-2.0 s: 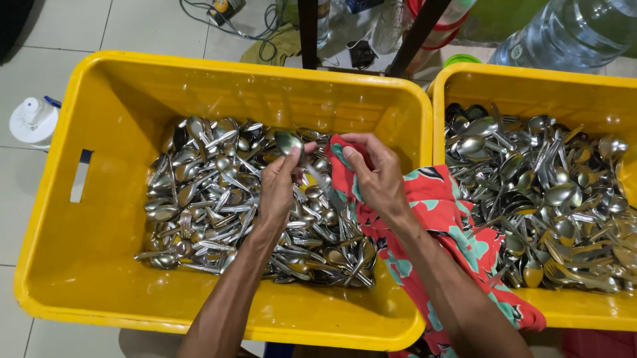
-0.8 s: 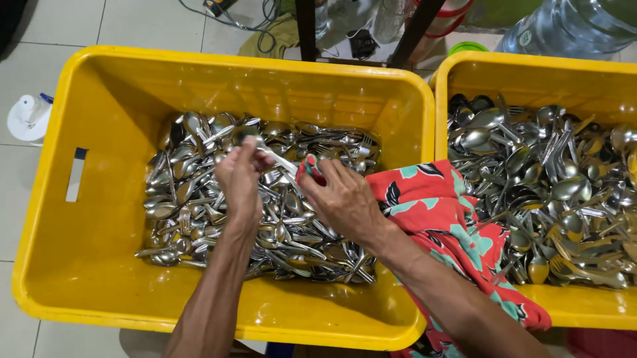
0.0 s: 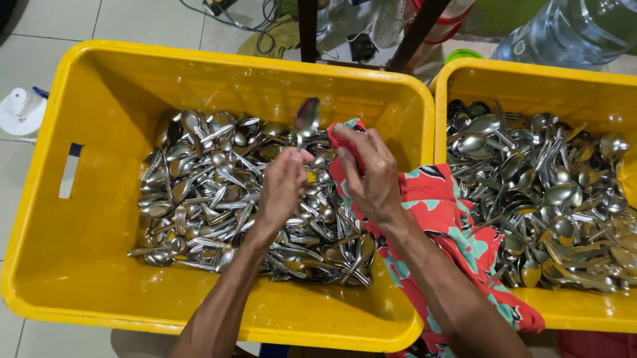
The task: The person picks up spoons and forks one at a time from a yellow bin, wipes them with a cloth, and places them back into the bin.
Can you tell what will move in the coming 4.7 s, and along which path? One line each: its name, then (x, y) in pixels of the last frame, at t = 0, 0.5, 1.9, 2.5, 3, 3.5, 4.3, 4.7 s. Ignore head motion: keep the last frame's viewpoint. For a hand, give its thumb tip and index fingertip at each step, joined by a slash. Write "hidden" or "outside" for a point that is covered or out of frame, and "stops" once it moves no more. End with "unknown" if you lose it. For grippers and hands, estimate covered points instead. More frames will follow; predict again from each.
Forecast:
red floral cloth: (433, 229) (438, 230) (437, 230) (432, 233) (438, 231) (440, 231) (422, 235) (415, 236)
steel spoon: (301, 144) (325, 165) (290, 178) hidden hidden hidden hidden hidden
left hand: (293, 154)/(308, 163) (315, 170)/(327, 186) (262, 144)/(281, 147) (344, 106)/(346, 91) (255, 153)/(240, 157) (247, 147)/(241, 148) (270, 136)/(278, 148) (286, 144)/(290, 157)
right hand: (343, 148)/(340, 131) (333, 149)/(335, 136) (294, 191)/(310, 191) (311, 213)/(318, 207) (317, 212)/(326, 208) (316, 209)/(324, 203) (345, 156)/(350, 151) (339, 153)/(352, 162)

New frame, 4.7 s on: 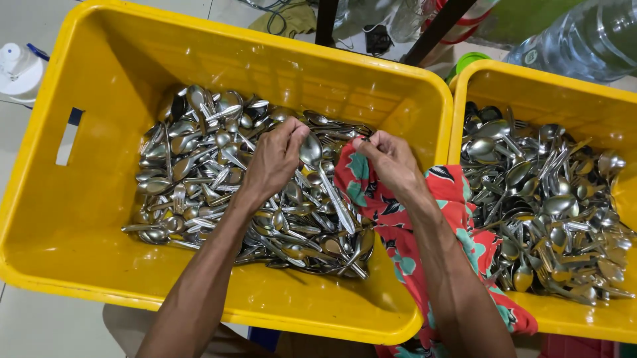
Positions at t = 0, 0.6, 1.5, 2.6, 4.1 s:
red floral cloth: (426, 234) (424, 232) (428, 230) (446, 230) (441, 233)
steel spoon: (324, 180) (326, 176) (323, 169) (317, 122) (331, 161)
left hand: (304, 130)/(305, 143) (307, 126)/(309, 133) (297, 119)/(302, 126) (318, 143)/(332, 154) (326, 162)/(336, 180)
right hand: (355, 144)/(368, 154) (342, 155)/(334, 162) (327, 164)/(326, 178) (347, 143)/(342, 152) (346, 146)/(349, 146)

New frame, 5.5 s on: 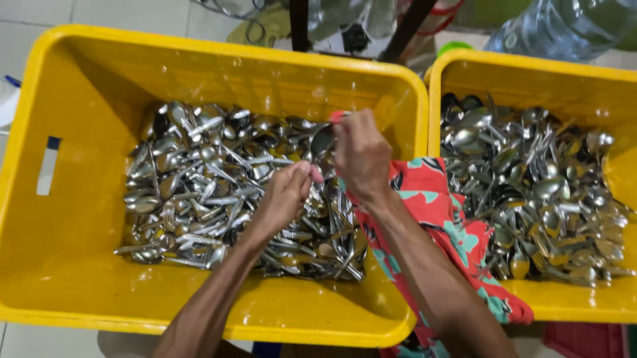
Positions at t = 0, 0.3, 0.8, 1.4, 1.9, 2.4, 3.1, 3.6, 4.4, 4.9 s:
red floral cloth: (426, 225) (421, 225) (421, 221) (429, 223) (424, 222) (425, 221) (422, 220) (411, 222) (410, 224) (421, 222)
steel spoon: (310, 161) (304, 158) (307, 157) (311, 157) (316, 155) (309, 158) (328, 181) (303, 175) (282, 147) (308, 156)
left hand: (305, 163)/(317, 181) (301, 163)/(309, 174) (305, 168)/(310, 173) (305, 164)/(313, 176) (309, 166)/(314, 172) (309, 166)/(313, 177) (303, 145)/(302, 149) (277, 129)/(297, 133) (276, 148)/(289, 149) (306, 163)/(313, 158)
right hand: (339, 128)/(341, 129) (331, 135)/(330, 125) (329, 133)/(323, 125) (330, 140)/(326, 136) (335, 132)/(338, 138) (326, 142)/(328, 140) (318, 144)/(315, 147) (298, 166)/(303, 178) (324, 146)/(319, 141) (345, 126)/(346, 119)

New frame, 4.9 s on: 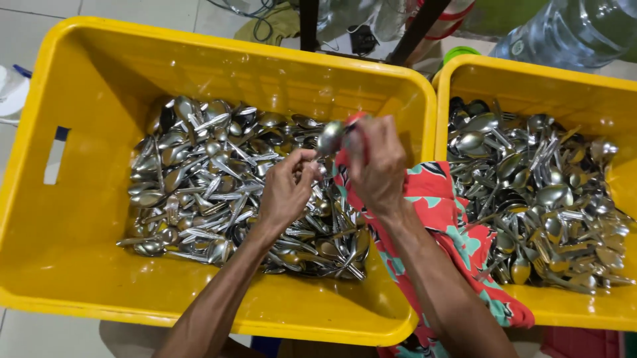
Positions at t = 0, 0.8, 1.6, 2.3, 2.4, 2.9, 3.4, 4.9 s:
red floral cloth: (430, 227) (426, 229) (409, 225) (417, 227) (415, 226) (416, 230) (425, 228) (422, 229)
left hand: (314, 165)/(321, 159) (314, 106)/(313, 90) (274, 152)/(285, 145) (308, 160)/(311, 151) (302, 152)/(307, 146) (284, 170)/(291, 166) (294, 168)/(303, 162) (300, 169)/(306, 181)
right hand: (356, 129)/(358, 122) (338, 146)/(329, 142) (320, 170)/(317, 152) (337, 144)/(328, 146) (331, 152)/(322, 146) (354, 123)/(353, 140) (369, 106)/(357, 133) (324, 145)/(326, 140)

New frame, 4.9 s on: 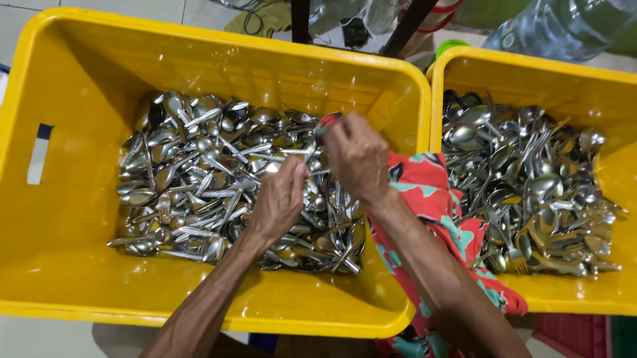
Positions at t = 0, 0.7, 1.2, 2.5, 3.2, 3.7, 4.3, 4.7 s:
steel spoon: (310, 156) (311, 156) (313, 156) (307, 145) (315, 154) (319, 152) (295, 135) (320, 139)
left hand: (298, 163)/(305, 175) (301, 164)/(307, 175) (303, 164)/(308, 173) (296, 160)/(306, 172) (304, 165)/(306, 177) (311, 166)/(311, 167) (287, 154)/(301, 160) (315, 162)/(322, 166)
right hand: (323, 137)/(325, 132) (330, 133)/(336, 130) (334, 131)/(339, 129) (366, 101)/(367, 96) (336, 126)/(328, 117) (340, 119)/(339, 121) (347, 124)/(341, 131) (328, 143)/(328, 131)

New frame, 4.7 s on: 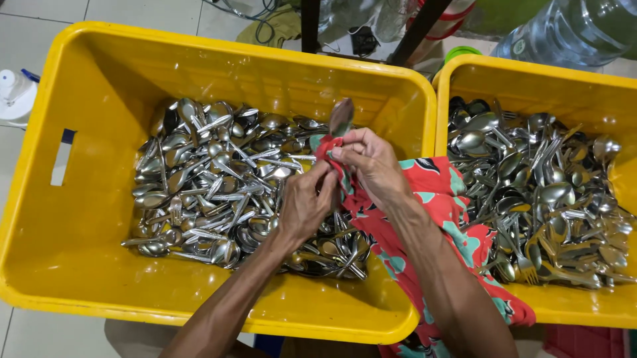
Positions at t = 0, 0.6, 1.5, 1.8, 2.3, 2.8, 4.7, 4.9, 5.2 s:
red floral cloth: (423, 227) (426, 227) (434, 233) (426, 229) (426, 235) (424, 240) (437, 230) stops
steel spoon: (331, 147) (346, 154) (336, 185) (338, 232) (364, 160) (418, 150) (363, 134) hidden hidden
left hand: (326, 169)/(333, 173) (344, 164)/(346, 160) (330, 168)/(343, 176) (325, 163)/(338, 165) (360, 170)/(364, 180) (357, 188)/(361, 199) (382, 165)/(382, 155) (415, 163)/(406, 129) (280, 142)/(282, 146)
right hand: (339, 151)/(340, 140) (347, 137)/(345, 151) (343, 204)/(337, 177) (357, 237)/(352, 221) (368, 144)/(369, 152) (430, 108)/(420, 125) (353, 162)/(364, 153) (351, 168)/(366, 143) (354, 158)/(364, 149)

